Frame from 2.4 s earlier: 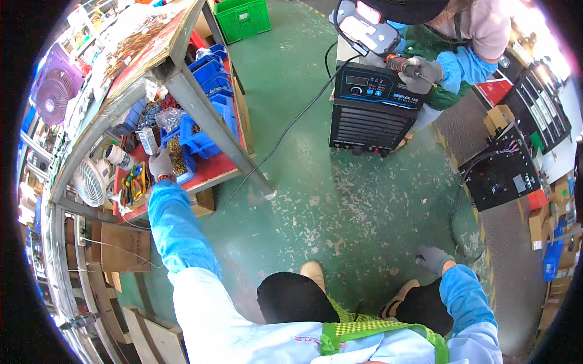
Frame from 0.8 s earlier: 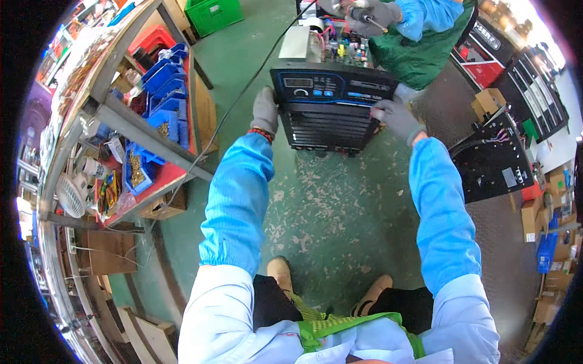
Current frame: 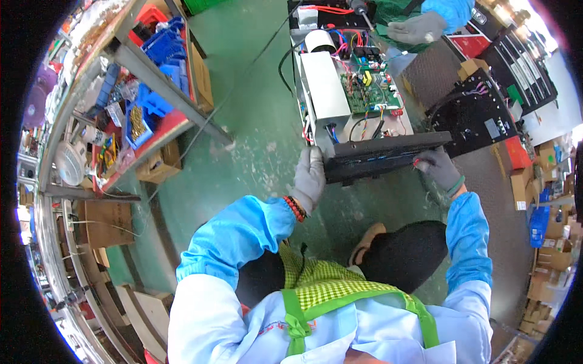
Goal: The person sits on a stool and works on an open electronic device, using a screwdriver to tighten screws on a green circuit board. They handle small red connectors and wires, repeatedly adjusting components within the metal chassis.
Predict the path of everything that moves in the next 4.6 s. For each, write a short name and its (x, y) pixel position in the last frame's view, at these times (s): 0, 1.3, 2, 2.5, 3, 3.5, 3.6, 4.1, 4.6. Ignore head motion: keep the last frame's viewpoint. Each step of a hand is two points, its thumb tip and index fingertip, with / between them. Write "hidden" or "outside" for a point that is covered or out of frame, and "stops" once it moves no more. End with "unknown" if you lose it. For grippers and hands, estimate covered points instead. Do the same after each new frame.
black open-chassis welding machine: (351, 98) (334, 180) stops
small red connector: (417, 163) (474, 260) (337, 220) (340, 218) (343, 219) (346, 214) (346, 214) (347, 220) (348, 211)
left hand: (316, 150)/(317, 155) (363, 240)/(365, 233) (332, 218)/(347, 225) (328, 215)/(340, 223) (330, 215)/(343, 220) (336, 214)/(354, 223) (341, 216)/(358, 223) (345, 219)/(354, 211) (348, 218)/(356, 211)
right hand: (419, 169)/(420, 162) (471, 262)/(475, 252) (347, 223)/(335, 208) (348, 219)/(335, 207) (350, 223)/(339, 209) (351, 217)/(337, 204) (352, 215)/(335, 204) (352, 215)/(341, 211) (358, 216)/(348, 204)

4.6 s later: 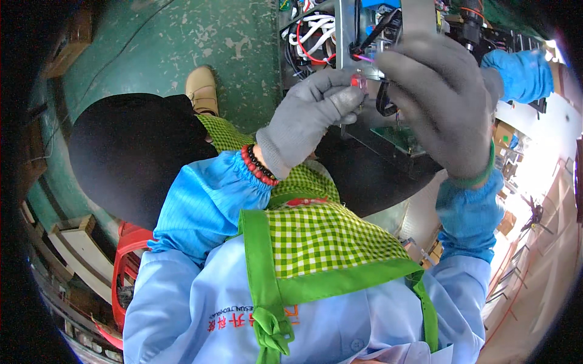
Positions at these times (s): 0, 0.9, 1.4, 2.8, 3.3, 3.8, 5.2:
small red connector: (358, 83) (370, 107) (371, 112) hidden hidden (381, 126) (382, 116)
left hand: (361, 94)/(366, 86) (375, 116)/(372, 116) (377, 124)/(371, 117) (388, 120)/(382, 122) (388, 121)/(383, 125) (385, 118)/(384, 121) (399, 128)/(388, 123)
right hand: (396, 99)/(395, 74) (396, 209)/(422, 161) (398, 206)/(422, 161) (391, 128)/(383, 113) (432, 142)/(419, 114) (411, 138)/(393, 114) (408, 131)/(389, 114)

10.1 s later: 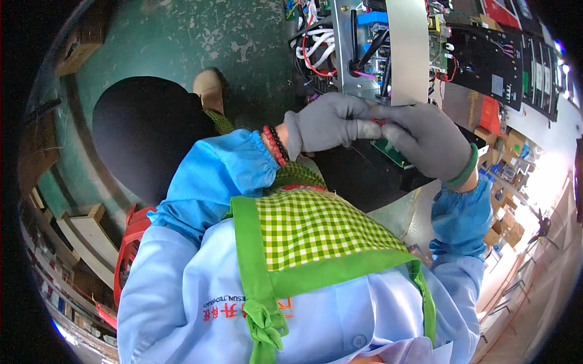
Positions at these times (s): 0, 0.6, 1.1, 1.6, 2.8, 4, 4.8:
left hand: (381, 132)/(376, 131) (378, 133)/(373, 132) (384, 138)/(380, 115) (375, 124)/(368, 119) (377, 121)/(372, 113) (396, 140)/(398, 124) (382, 133)/(371, 130)
right hand: (392, 130)/(378, 115) (382, 124)/(377, 111) (381, 129)/(379, 118) (425, 146)/(417, 116) (439, 128)/(446, 106) (399, 129)/(378, 110) (400, 136)/(379, 111)

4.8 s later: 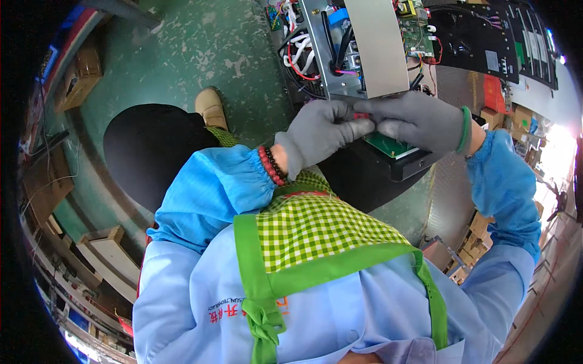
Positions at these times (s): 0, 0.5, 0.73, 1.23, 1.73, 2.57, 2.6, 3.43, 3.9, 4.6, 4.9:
left hand: (368, 129)/(358, 128) (368, 129)/(358, 135) (367, 131)/(357, 138) (364, 131)/(356, 133) (368, 132)/(363, 132) (370, 112)/(356, 119) (370, 112)/(355, 120) (370, 114)/(359, 117) (370, 120)/(364, 117) (363, 117)/(359, 116) (365, 118)/(359, 124)
right hand: (383, 130)/(361, 108) (372, 118)/(360, 111) (371, 120)/(361, 111) (366, 121)/(363, 112) (364, 119)/(365, 113) (365, 129)/(361, 117) (364, 130)/(360, 117) (432, 108)/(421, 93) (453, 105)/(447, 92) stops

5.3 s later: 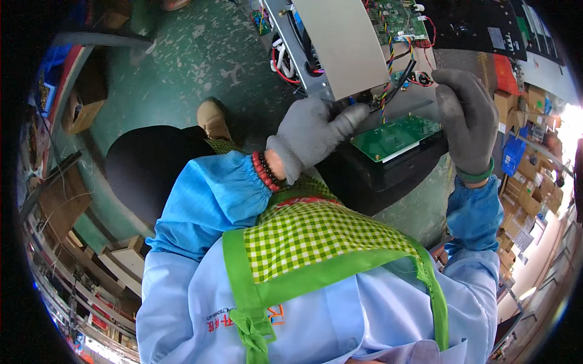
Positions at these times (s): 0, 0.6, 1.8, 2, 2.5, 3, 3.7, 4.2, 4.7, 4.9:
left hand: (361, 116)/(348, 111) (346, 123)/(347, 124) (362, 129)/(353, 116) (361, 122)/(348, 113) (374, 128)/(366, 111) (366, 128)/(360, 126) (373, 127)/(371, 117) (365, 126)/(363, 120) (357, 126)/(364, 121) (362, 123)/(366, 115)
right hand: (445, 91)/(442, 77) (448, 91)/(444, 75) (448, 91)/(445, 76) (446, 91)/(443, 76) (389, 117)/(361, 102) (390, 117)/(354, 104) (389, 119)/(353, 105) (387, 124)/(350, 105) stops

